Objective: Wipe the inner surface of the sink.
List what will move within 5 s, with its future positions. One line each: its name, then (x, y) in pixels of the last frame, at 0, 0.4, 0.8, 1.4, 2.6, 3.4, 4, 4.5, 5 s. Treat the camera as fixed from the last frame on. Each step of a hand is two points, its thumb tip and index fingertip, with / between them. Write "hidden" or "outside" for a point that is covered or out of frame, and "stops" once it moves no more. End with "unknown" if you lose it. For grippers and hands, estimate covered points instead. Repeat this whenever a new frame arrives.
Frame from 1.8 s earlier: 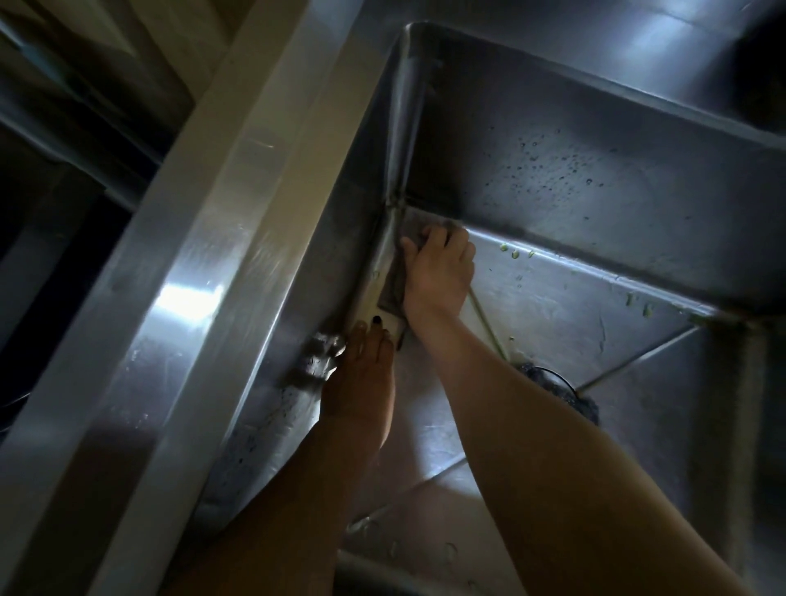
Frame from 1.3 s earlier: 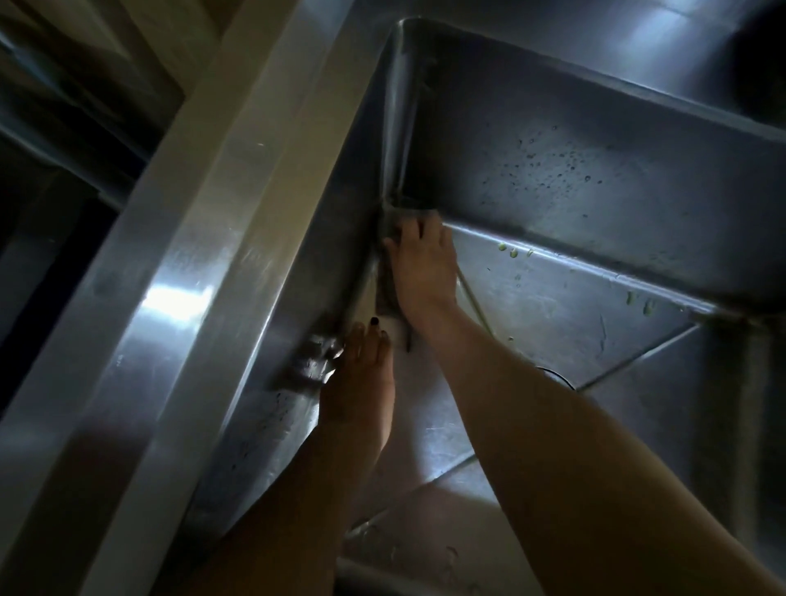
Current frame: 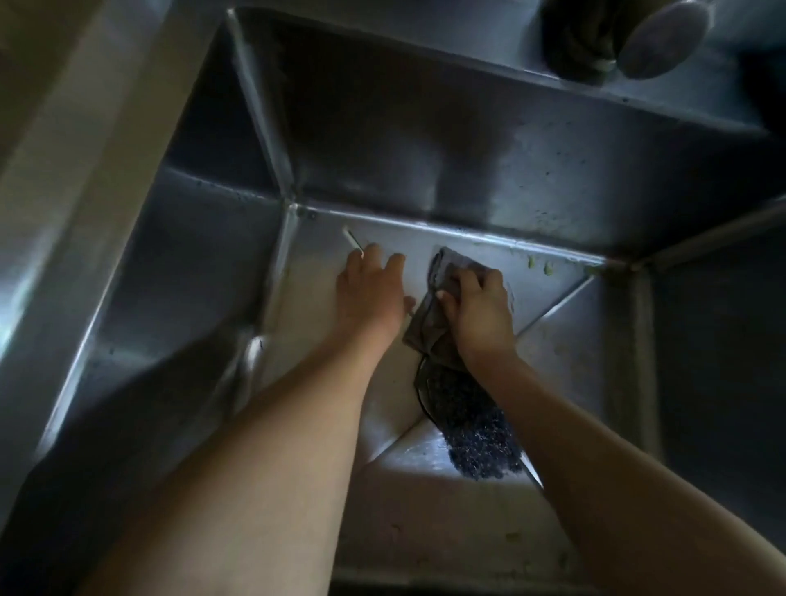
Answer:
gray cleaning cloth: (445, 307) (448, 293) (485, 290) (483, 276) (518, 313) (501, 296) (481, 302) (520, 311) (530, 327)
left hand: (411, 290)/(399, 249) (406, 295)/(398, 251) (405, 298)/(397, 254) (408, 296)/(399, 254) (404, 297)/(398, 257) (404, 297)/(397, 257) (406, 295)/(399, 256) (405, 298)/(398, 261) (479, 300)/(477, 262)
right hand: (444, 290)/(455, 271) (442, 271)/(454, 262) (486, 281)/(496, 261) (474, 263)/(479, 254) (513, 301)/(522, 296) (496, 289)/(511, 266) (477, 297)/(480, 272) (516, 310)/(524, 282) (532, 325)/(538, 292)

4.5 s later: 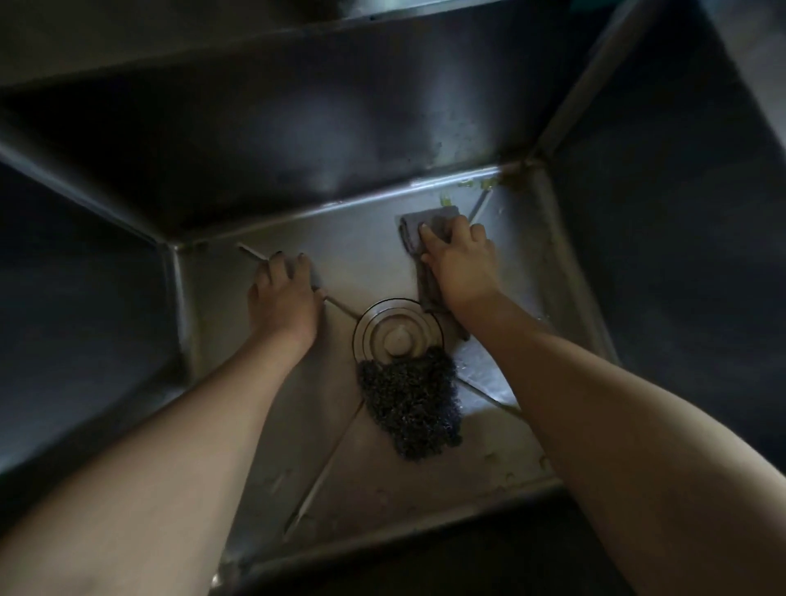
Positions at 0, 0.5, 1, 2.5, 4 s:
gray cleaning cloth: (432, 252) (445, 264) (450, 265) (482, 270) (452, 227)
left hand: (319, 286)/(300, 254) (388, 258)/(375, 224) (408, 254)/(396, 212) stops
right hand: (427, 254)/(426, 223) (444, 261)/(441, 227) (446, 272)/(449, 239) (480, 278)/(482, 268) (444, 223)/(452, 195)

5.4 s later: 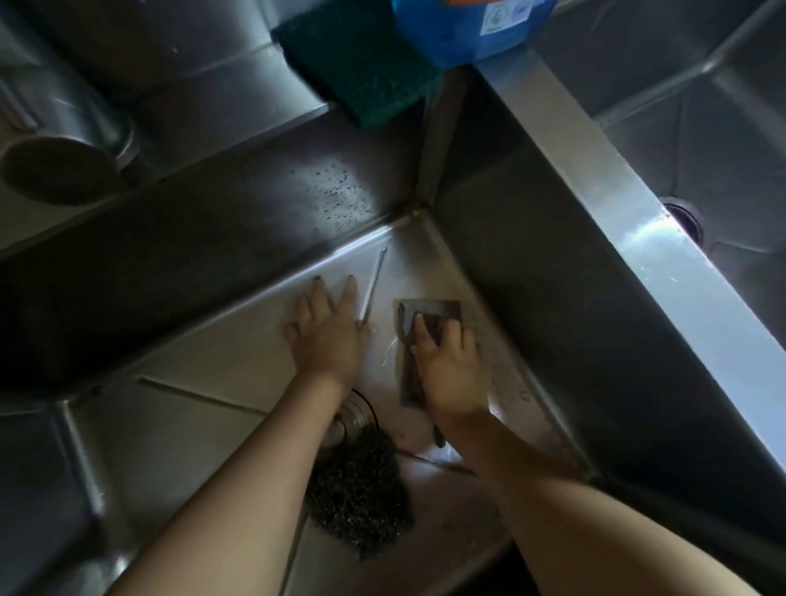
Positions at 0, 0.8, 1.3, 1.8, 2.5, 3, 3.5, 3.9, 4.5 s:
gray cleaning cloth: (425, 344) (409, 257) (465, 359) (412, 321) (458, 364) (413, 349) (461, 360) (415, 377) (457, 335)
right hand: (428, 361)/(426, 336) (411, 281)/(408, 270) (467, 386)/(465, 355) (409, 317)/(406, 289) (452, 364)/(459, 325) (404, 355)/(411, 316) (453, 371)/(463, 324) (406, 382)/(412, 341) (454, 339)/(455, 301)

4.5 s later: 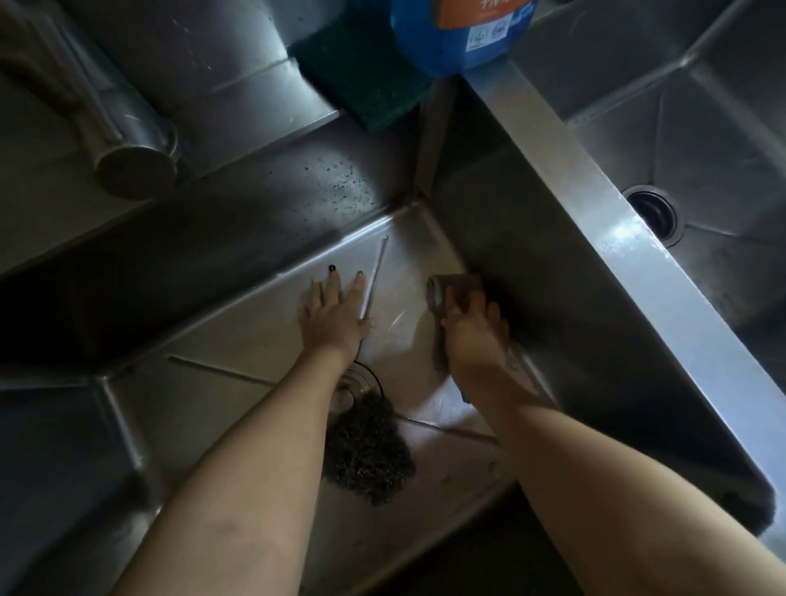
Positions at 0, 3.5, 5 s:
gray cleaning cloth: (452, 315) (509, 415) (418, 401)
left hand: (368, 314)/(359, 270) (416, 359)/(423, 314) (322, 426)/(290, 371)
right hand: (450, 318)/(451, 284) (508, 421)/(546, 404) (408, 396)/(413, 335)

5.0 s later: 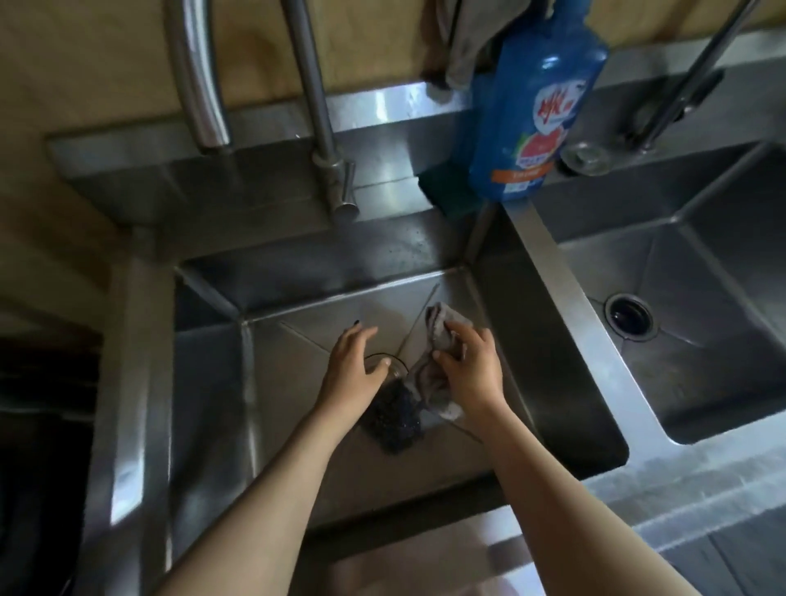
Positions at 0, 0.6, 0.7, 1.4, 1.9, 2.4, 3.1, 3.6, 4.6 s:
gray cleaning cloth: (440, 359) (387, 391) (371, 404) (271, 429) (270, 400) (274, 385) (267, 363) (270, 387) (272, 381)
left hand: (386, 356)/(376, 324) (309, 435)/(269, 411) (289, 453)/(248, 429) (118, 409)/(97, 367) (166, 326)/(157, 288) (168, 327)/(166, 298) stops
right hand: (435, 353)/(445, 323) (381, 382)/(369, 348) (363, 398)/(350, 363) (266, 412)/(270, 376) (266, 389)/(274, 360) (264, 382)/(275, 364) (258, 359)/(264, 342) (264, 389)/(262, 362) (261, 377)/(265, 357)

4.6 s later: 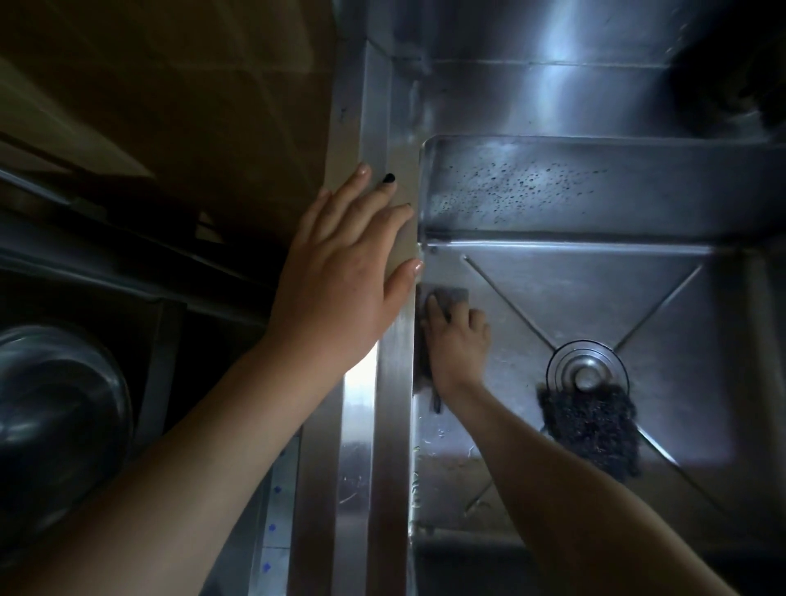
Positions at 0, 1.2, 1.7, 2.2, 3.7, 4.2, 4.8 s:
gray cleaning cloth: (438, 334) (439, 360) (438, 299) (441, 329) (438, 471) (434, 465) (427, 476)
left hand: (415, 254)/(400, 202) (413, 256)/(404, 204) (416, 256)/(403, 208) (415, 251)/(403, 203) (404, 542)/(393, 457) (403, 533)/(392, 458) (402, 531)/(390, 459)
right hand: (427, 325)/(433, 298) (436, 343)/(442, 324) (438, 279)/(445, 261) (445, 318)/(448, 292) (429, 462)/(428, 422) (419, 466)/(424, 412) (419, 485)/(423, 431)

